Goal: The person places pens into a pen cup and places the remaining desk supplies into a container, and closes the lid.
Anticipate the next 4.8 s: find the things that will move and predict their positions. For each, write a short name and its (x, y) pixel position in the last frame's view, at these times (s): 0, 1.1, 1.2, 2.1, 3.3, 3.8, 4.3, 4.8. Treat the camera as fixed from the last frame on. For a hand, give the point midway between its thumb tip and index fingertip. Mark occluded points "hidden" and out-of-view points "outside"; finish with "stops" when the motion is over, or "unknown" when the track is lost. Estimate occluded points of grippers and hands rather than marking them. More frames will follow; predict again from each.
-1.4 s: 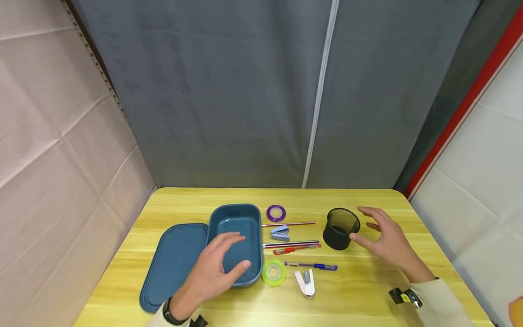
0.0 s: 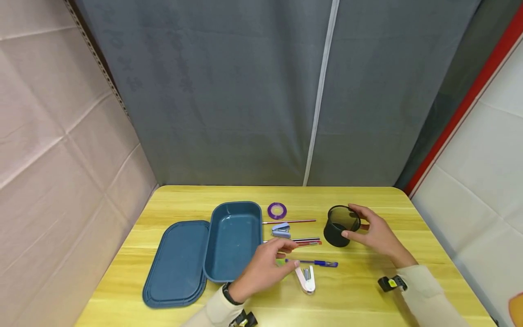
blue pen: (312, 263) (312, 263) (312, 263) (312, 263) (310, 256) (309, 254) (312, 250) (311, 245)
left hand: (299, 257) (301, 255) (301, 256) (300, 262) (303, 257) (305, 254) (307, 251) (307, 249)

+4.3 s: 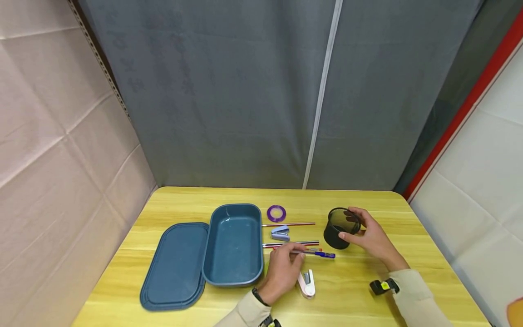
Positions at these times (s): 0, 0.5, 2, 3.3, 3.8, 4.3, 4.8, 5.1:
blue pen: (311, 253) (310, 248) (312, 226) (319, 201) (322, 198) (329, 208) (337, 223) (337, 223)
left hand: (306, 254) (307, 251) (314, 232) (324, 205) (327, 199) (330, 204) stops

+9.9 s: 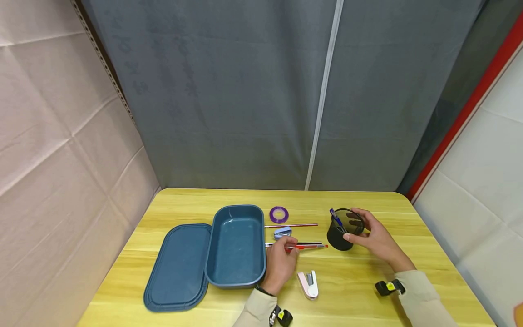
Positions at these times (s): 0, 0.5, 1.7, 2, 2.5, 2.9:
red pen: (304, 248) (304, 247) (306, 231) (308, 224) (318, 215) (325, 213)
left hand: (298, 247) (299, 246) (301, 228) (304, 218) (313, 207) (320, 202)

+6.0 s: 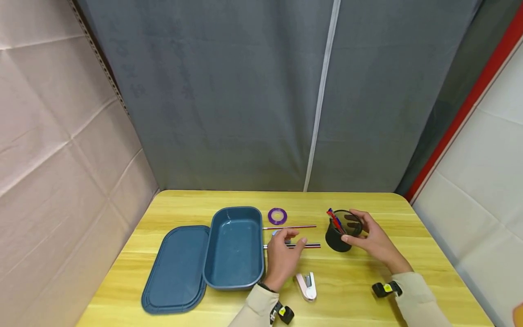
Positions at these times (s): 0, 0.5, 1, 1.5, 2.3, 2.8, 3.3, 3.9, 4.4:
red pencil: (293, 247) (293, 247) (294, 248) (297, 254) (299, 253) (299, 249) (301, 244) (304, 242) (304, 237)
left hand: (303, 238) (298, 244) (294, 248) (295, 251) (298, 252) (298, 249) (299, 247) (300, 248) (302, 243)

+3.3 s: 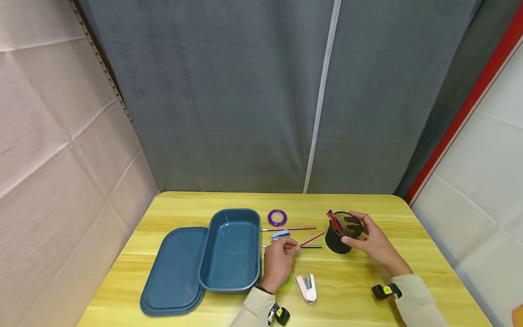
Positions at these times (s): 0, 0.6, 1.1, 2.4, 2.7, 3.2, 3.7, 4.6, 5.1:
red pencil: (301, 245) (304, 243) (304, 238) (301, 218) (302, 215) (311, 215) (320, 218) (331, 224) (334, 227)
left hand: (299, 248) (300, 249) (302, 244) (296, 219) (294, 211) (303, 209) (314, 210) (324, 214) (322, 215)

